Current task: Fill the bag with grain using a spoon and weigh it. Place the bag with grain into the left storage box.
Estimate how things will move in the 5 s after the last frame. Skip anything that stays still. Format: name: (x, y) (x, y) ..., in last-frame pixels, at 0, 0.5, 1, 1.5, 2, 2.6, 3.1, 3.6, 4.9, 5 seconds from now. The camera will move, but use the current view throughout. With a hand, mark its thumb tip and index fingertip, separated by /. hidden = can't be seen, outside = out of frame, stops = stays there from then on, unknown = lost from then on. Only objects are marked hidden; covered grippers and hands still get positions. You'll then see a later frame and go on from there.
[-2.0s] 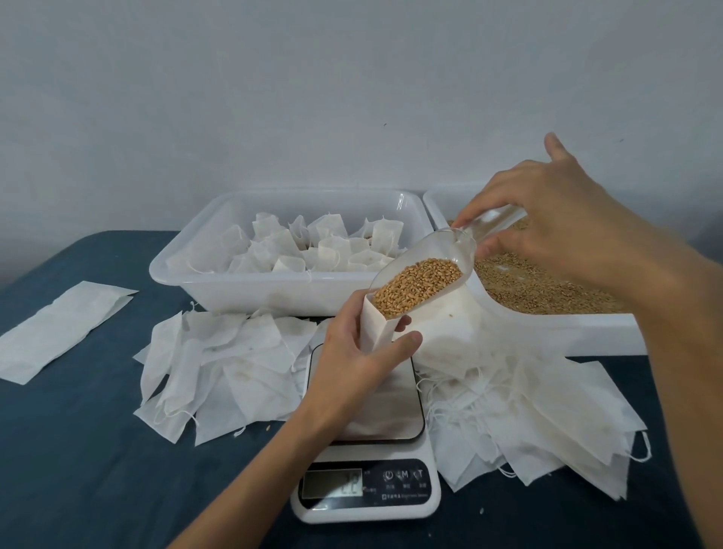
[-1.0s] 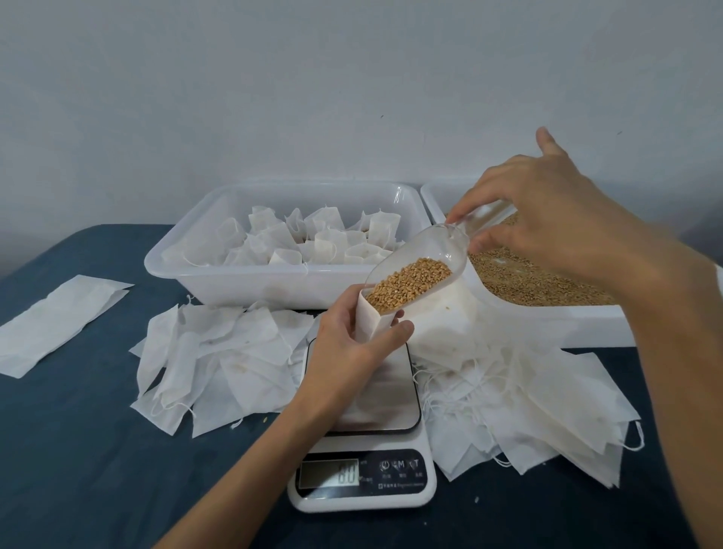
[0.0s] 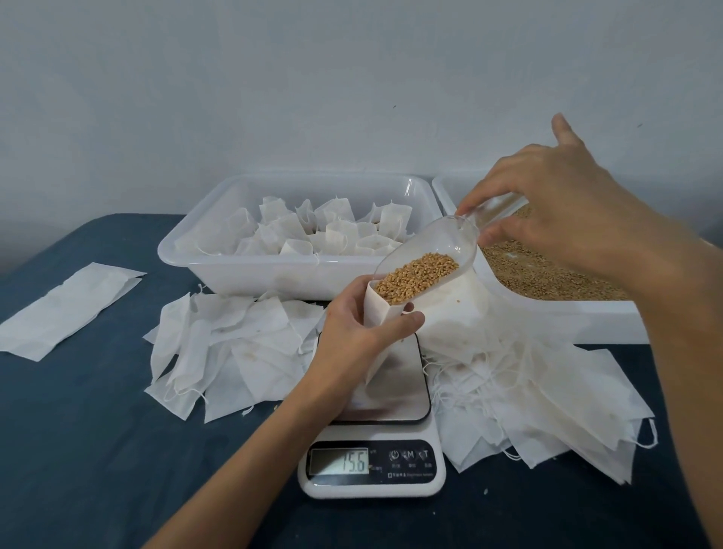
clear plastic scoop: (441, 251) (440, 250) (439, 250) (439, 251) (496, 233) (539, 281) (549, 281) stops
white drawstring filter bag: (381, 320) (380, 321) (380, 322) (380, 323) (380, 329) (380, 314) (304, 223) hidden (305, 227) (305, 227)
left hand: (421, 319)/(403, 288) (418, 319)/(405, 290) (422, 320)/(405, 289) (422, 318)/(403, 288) (406, 308)/(405, 294) (392, 276)/(407, 281) (306, 195)/(314, 193) (341, 241)/(346, 224) (443, 328)/(445, 336) (438, 318)/(439, 330)
right hand: (471, 235)/(454, 208) (472, 234)/(456, 206) (471, 234)/(454, 207) (473, 236)/(456, 210) (521, 251)/(515, 230) (568, 283)/(565, 268) (480, 232)/(477, 230) (479, 247)/(475, 248) (480, 273)/(472, 269) (481, 273)/(473, 270)

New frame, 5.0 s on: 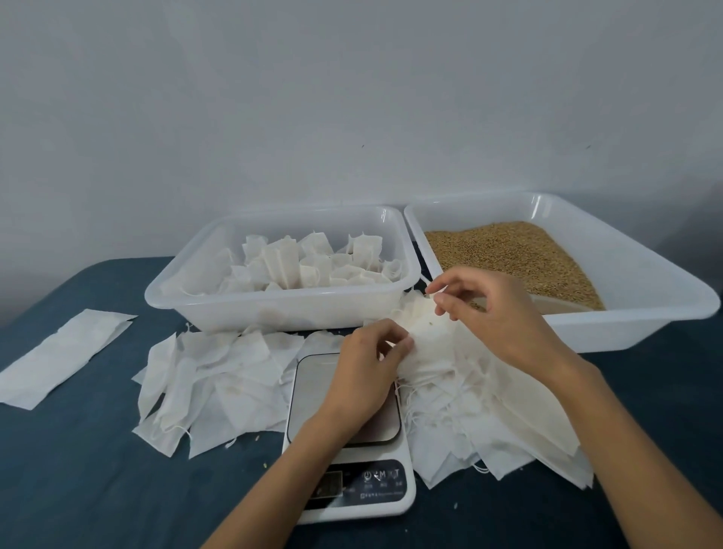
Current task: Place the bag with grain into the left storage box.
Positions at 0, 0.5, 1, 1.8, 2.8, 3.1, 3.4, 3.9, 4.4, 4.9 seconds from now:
white drawstring filter bag: (425, 340) (387, 326) (312, 341) (341, 323) (348, 328) (348, 336) (344, 341) (341, 345) (331, 339) (332, 330)
left hand: (407, 341)/(408, 352) (355, 325)/(359, 331) (330, 319)/(326, 337) (328, 320)/(324, 305) (327, 338)/(319, 339) (322, 335)/(328, 321) (319, 336)/(325, 324) (326, 346)/(331, 332) (333, 348)/(337, 333) (326, 345)/(328, 329)
right hand: (438, 297)/(430, 295) (430, 291)/(420, 287) (326, 344)/(328, 332) (371, 323)/(351, 316) (375, 313)/(384, 342) (372, 318)/(403, 352) (378, 317)/(401, 355) (369, 340)/(369, 338) (359, 309)/(368, 335) (371, 304)/(357, 313)

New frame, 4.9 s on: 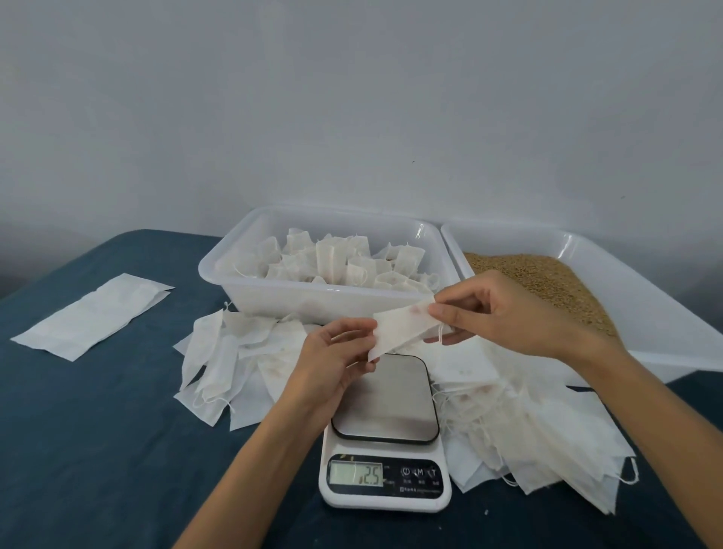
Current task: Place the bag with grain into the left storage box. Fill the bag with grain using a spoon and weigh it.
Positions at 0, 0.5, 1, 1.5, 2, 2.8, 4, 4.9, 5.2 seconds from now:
clear plastic scoop: (546, 327) (546, 327) (546, 327) (542, 324) (539, 321) (621, 294) (572, 298) (481, 277) (458, 289)
white drawstring filter bag: (404, 327) (388, 340) (380, 336) (377, 350) (381, 339) (377, 336) (378, 337) (387, 343) (388, 344)
left hand: (374, 342)/(378, 328) (413, 358)/(400, 318) (417, 343)/(388, 318) (414, 342)/(385, 319) (415, 324)/(397, 315) (407, 323)/(394, 314) (407, 323)/(397, 313) (416, 334)/(403, 323) (420, 331)/(406, 320)
right hand: (433, 310)/(416, 317) (387, 316)/(380, 334) (371, 313)/(393, 350) (353, 314)/(392, 356) (544, 322)/(545, 309) (681, 293)/(683, 295) (583, 307)/(595, 308) (503, 287)/(490, 278) (493, 284)/(476, 269)

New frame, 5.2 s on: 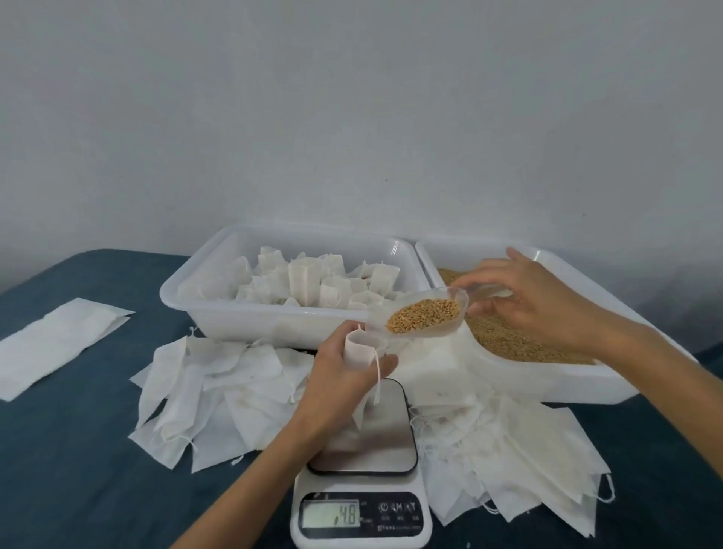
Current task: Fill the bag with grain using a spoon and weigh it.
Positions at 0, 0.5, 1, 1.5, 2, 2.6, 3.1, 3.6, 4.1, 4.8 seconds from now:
clear plastic scoop: (433, 311) (421, 316) (420, 314) stops
right hand: (467, 304)/(450, 289) (462, 299)/(436, 283) stops

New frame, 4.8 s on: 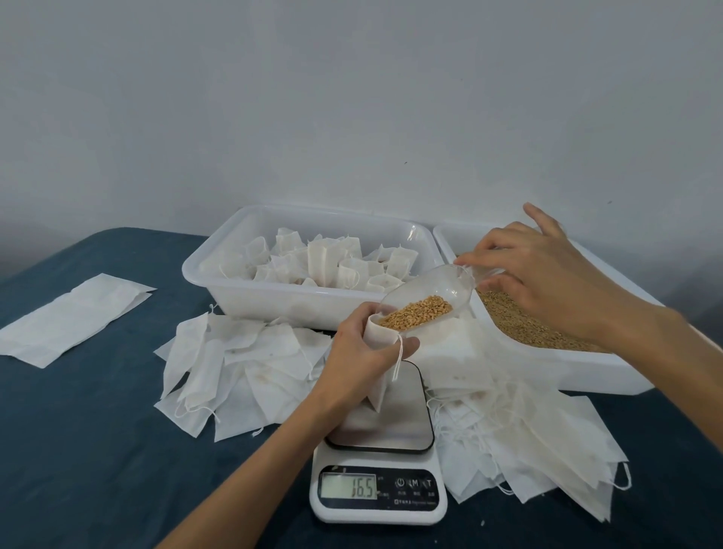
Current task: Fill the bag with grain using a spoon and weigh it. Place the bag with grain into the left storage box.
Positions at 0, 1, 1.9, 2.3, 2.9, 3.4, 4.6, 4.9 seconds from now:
clear plastic scoop: (437, 295) (437, 295) (476, 287) (532, 303) (539, 329) stops
white drawstring filter bag: (382, 352) (383, 354) (382, 359) (354, 313) (247, 263) (255, 259) stops
white drawstring filter bag: hidden hidden (454, 351) (454, 351) (454, 351) (462, 353) (463, 331) (446, 322)
left hand: (416, 339)/(400, 313) (420, 341)/(401, 311) (403, 340)/(405, 330) (352, 274)/(371, 286) (246, 247)/(255, 253) (470, 398)/(462, 370) (440, 320)/(442, 328) (436, 334)/(451, 327)
right hand: (484, 280)/(460, 261) (483, 280)/(459, 260) (501, 302)/(495, 293) (551, 322)/(560, 318) (505, 282)/(503, 279) (502, 285)/(494, 281) (483, 290)/(487, 287) (432, 326)/(460, 316)

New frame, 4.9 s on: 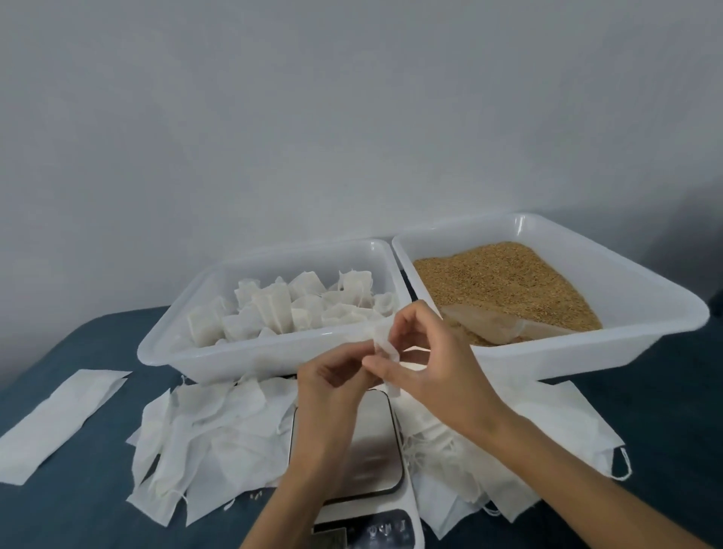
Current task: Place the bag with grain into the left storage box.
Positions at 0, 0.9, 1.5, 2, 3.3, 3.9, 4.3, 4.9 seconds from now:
white drawstring filter bag: (384, 349) (374, 360) (370, 364) (380, 348) (365, 352) (368, 367) (362, 391) (333, 388)
left hand: (382, 362)/(391, 353) (377, 365)/(378, 351) (366, 360)/(364, 352) (354, 353)/(361, 345) (331, 346)/(337, 335) (319, 345)/(326, 339) (393, 397)/(378, 352) (366, 383)/(353, 361)
right hand: (365, 359)/(394, 341) (366, 361)/(388, 344) (378, 354)/(366, 360) (394, 329)/(392, 334) (379, 352)/(417, 381) (394, 356)/(432, 378) (345, 387)/(396, 399) (517, 343)/(530, 333)

